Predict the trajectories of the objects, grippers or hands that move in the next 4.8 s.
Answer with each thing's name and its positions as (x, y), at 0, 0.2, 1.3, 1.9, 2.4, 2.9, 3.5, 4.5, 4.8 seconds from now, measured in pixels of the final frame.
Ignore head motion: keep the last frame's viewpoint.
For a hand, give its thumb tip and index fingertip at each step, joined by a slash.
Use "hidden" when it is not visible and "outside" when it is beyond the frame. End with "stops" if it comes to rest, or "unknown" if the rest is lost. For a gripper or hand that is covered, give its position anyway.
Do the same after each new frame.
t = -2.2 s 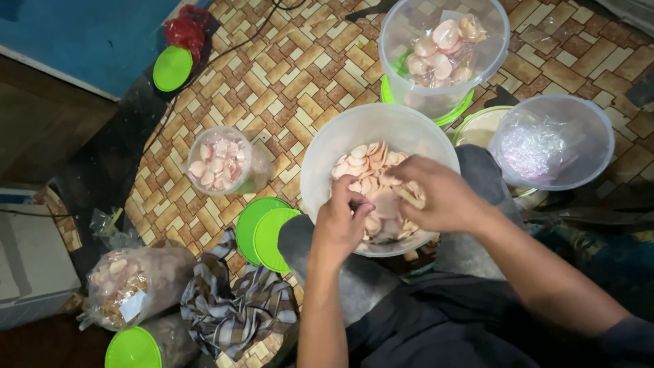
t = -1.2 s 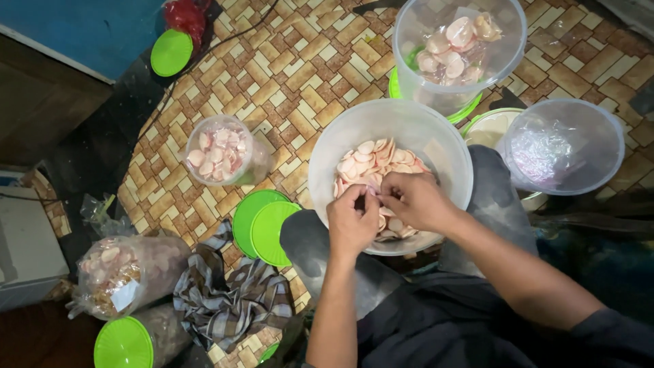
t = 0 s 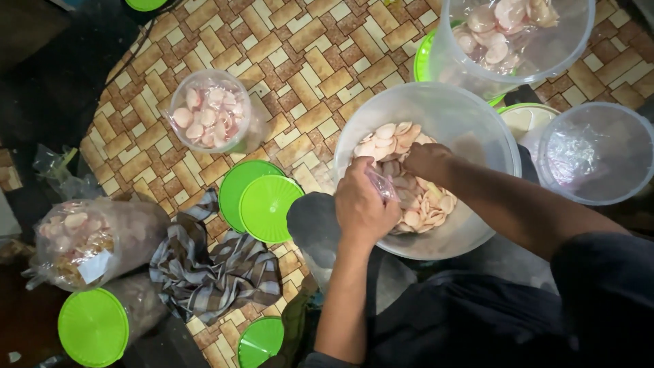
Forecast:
few round pale pink crackers: hidden hidden (407, 158) (420, 184) (404, 193) (409, 203) (407, 193) hidden hidden
left hand: (389, 181)/(370, 159) (388, 182)/(369, 160) (388, 183)/(370, 158) (391, 181)/(380, 171) (404, 193)/(376, 173) (401, 197)/(380, 175) (393, 187)/(363, 169) (390, 192)/(369, 175) (397, 195)/(367, 174)
right hand: (408, 176)/(402, 174) (419, 174)/(411, 173) (411, 156)/(394, 140) (428, 185)/(420, 161) (412, 191)/(407, 173) (413, 205)/(403, 193) (408, 186)/(412, 169) (391, 212)/(382, 191) (398, 205)/(383, 189)

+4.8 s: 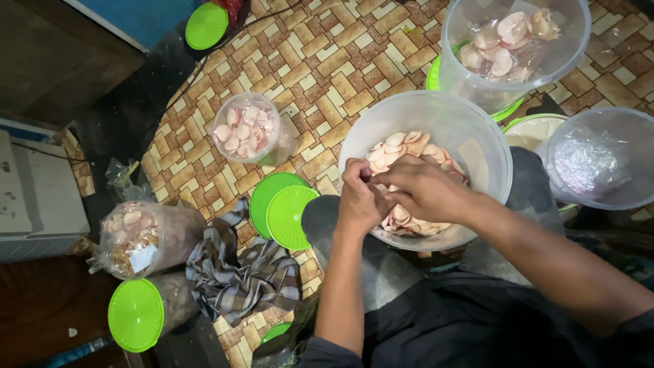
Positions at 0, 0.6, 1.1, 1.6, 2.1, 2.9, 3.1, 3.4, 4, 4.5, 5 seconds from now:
small clear plastic bag: (378, 188) (377, 187) (376, 184) (378, 174) (363, 173) (369, 166) (390, 160) (408, 168) (428, 175) stops
few round pale pink crackers: hidden (383, 192) (380, 191) (375, 176) (350, 172) (354, 170) (369, 174) (391, 179) (412, 182) (422, 179) (421, 180)
left hand: (392, 190)/(364, 170) (377, 178)/(366, 166) (374, 173)/(361, 165) (388, 179)/(363, 153) (359, 166)/(351, 159) (365, 171)/(349, 158) (380, 172)/(364, 154) (403, 182)/(389, 159) (420, 168)/(422, 161) (420, 157)/(427, 158) (416, 160)/(416, 147)
right hand: (389, 196)/(375, 181) (394, 174)/(388, 164) (398, 182)/(386, 176) (397, 178)/(400, 173) (399, 184)/(396, 181) (394, 172)/(392, 162) (428, 141)/(433, 125) (440, 150)/(440, 133) (439, 166)/(443, 156) (444, 172)/(440, 152) (445, 173)/(441, 164)

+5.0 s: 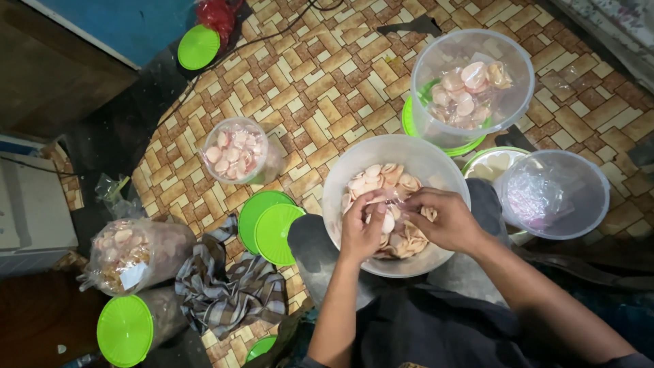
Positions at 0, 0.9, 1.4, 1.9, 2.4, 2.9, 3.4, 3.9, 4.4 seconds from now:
small clear plastic bag: (389, 213) (380, 215) (387, 226) (386, 222) (394, 233) hidden hidden hidden hidden
few round pale pink crackers: (385, 221) (373, 225) (377, 229) (381, 229) (394, 237) hidden hidden hidden hidden
left hand: (381, 203)/(382, 190) (389, 214)/(373, 195) (388, 219)/(379, 202) (373, 215)/(365, 206) (383, 219)/(376, 223) (370, 221)/(366, 196) (373, 219)/(371, 209) (371, 218)/(368, 209) (398, 201)/(401, 189)
right hand: (405, 215)/(402, 208) (400, 209)/(401, 187) (399, 219)/(402, 203) (403, 216)/(406, 202) (392, 219)/(394, 222) (509, 116)/(521, 94) (519, 186)/(538, 167) (522, 183)/(523, 183) (587, 174)/(577, 184)

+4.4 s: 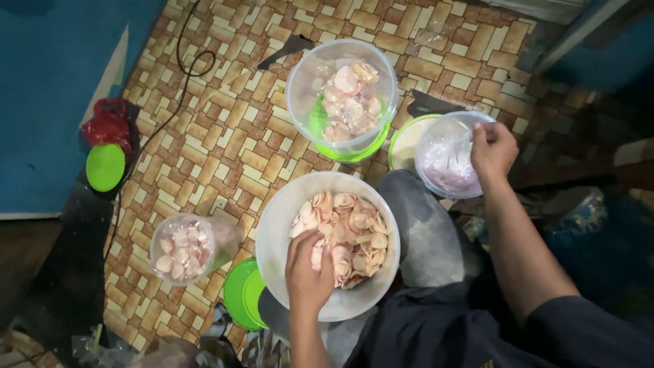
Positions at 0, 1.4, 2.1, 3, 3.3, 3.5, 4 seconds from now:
small clear plastic bag: (465, 145) (323, 258) (330, 259) (334, 264) (334, 271) (330, 279) (302, 250)
left hand: (324, 248)/(321, 235) (321, 257)/(319, 258) (327, 268)/(323, 262) (330, 278)/(320, 270) (333, 287)/(324, 274) (334, 300)/(302, 271) (300, 267)/(264, 257)
right hand: (479, 124)/(477, 135) (340, 269)/(332, 257) (340, 265)/(342, 260) (352, 251)/(349, 249) (341, 255)/(346, 254) (332, 264)/(339, 261) (327, 225)/(314, 218)

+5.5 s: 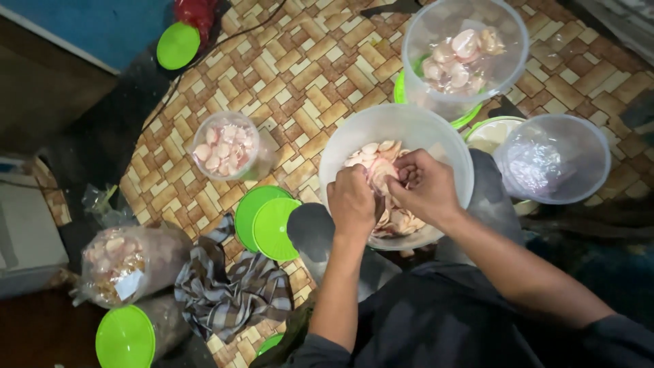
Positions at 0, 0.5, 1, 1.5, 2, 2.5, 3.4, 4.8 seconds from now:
small clear plastic bag: (376, 186) (390, 185) (417, 184) (422, 192) (419, 193) (401, 188) (327, 187) (399, 194)
few round pale pink crackers: (383, 179) (400, 185) (442, 184) hidden hidden hidden (325, 190) (386, 200)
left hand: (379, 186)/(361, 171) (390, 189)/(369, 167) (402, 186)/(390, 161) (422, 200)/(395, 166) (415, 195)/(406, 196) (407, 198)/(391, 173) (336, 184)/(318, 182) (408, 219)/(383, 171)
right hand: (387, 179)/(397, 162) (408, 188)/(409, 176) (442, 202)/(458, 173) (450, 210)/(452, 196) (431, 213)/(434, 210) (416, 204)/(413, 208) (385, 194)/(377, 189) (449, 187)/(449, 199)

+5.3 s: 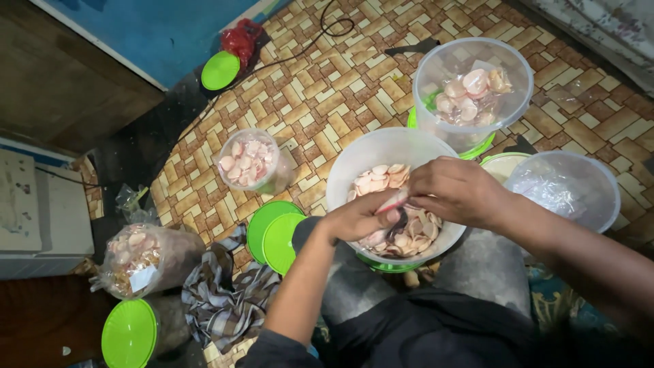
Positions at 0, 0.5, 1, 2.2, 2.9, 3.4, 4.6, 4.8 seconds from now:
small clear plastic bag: (390, 210) (393, 208) (396, 202) (394, 211) (397, 219) (394, 219) (390, 224) (389, 224)
few round pale pink crackers: (376, 231) (381, 229) hidden hidden hidden (395, 225) stops
left hand: (403, 210)/(418, 204) (405, 198)/(432, 189) (410, 222)/(419, 177) (392, 206)/(394, 193) (389, 212)/(393, 199) (384, 206)/(381, 193) (375, 210)/(379, 206) (376, 211)/(377, 208)
right hand: (409, 197)/(405, 193) (402, 217)/(392, 194) (396, 201)/(397, 196) (403, 207)/(405, 191) (408, 211)/(407, 199) (401, 208)/(402, 191) (390, 210)/(393, 212) (393, 208)/(396, 212)

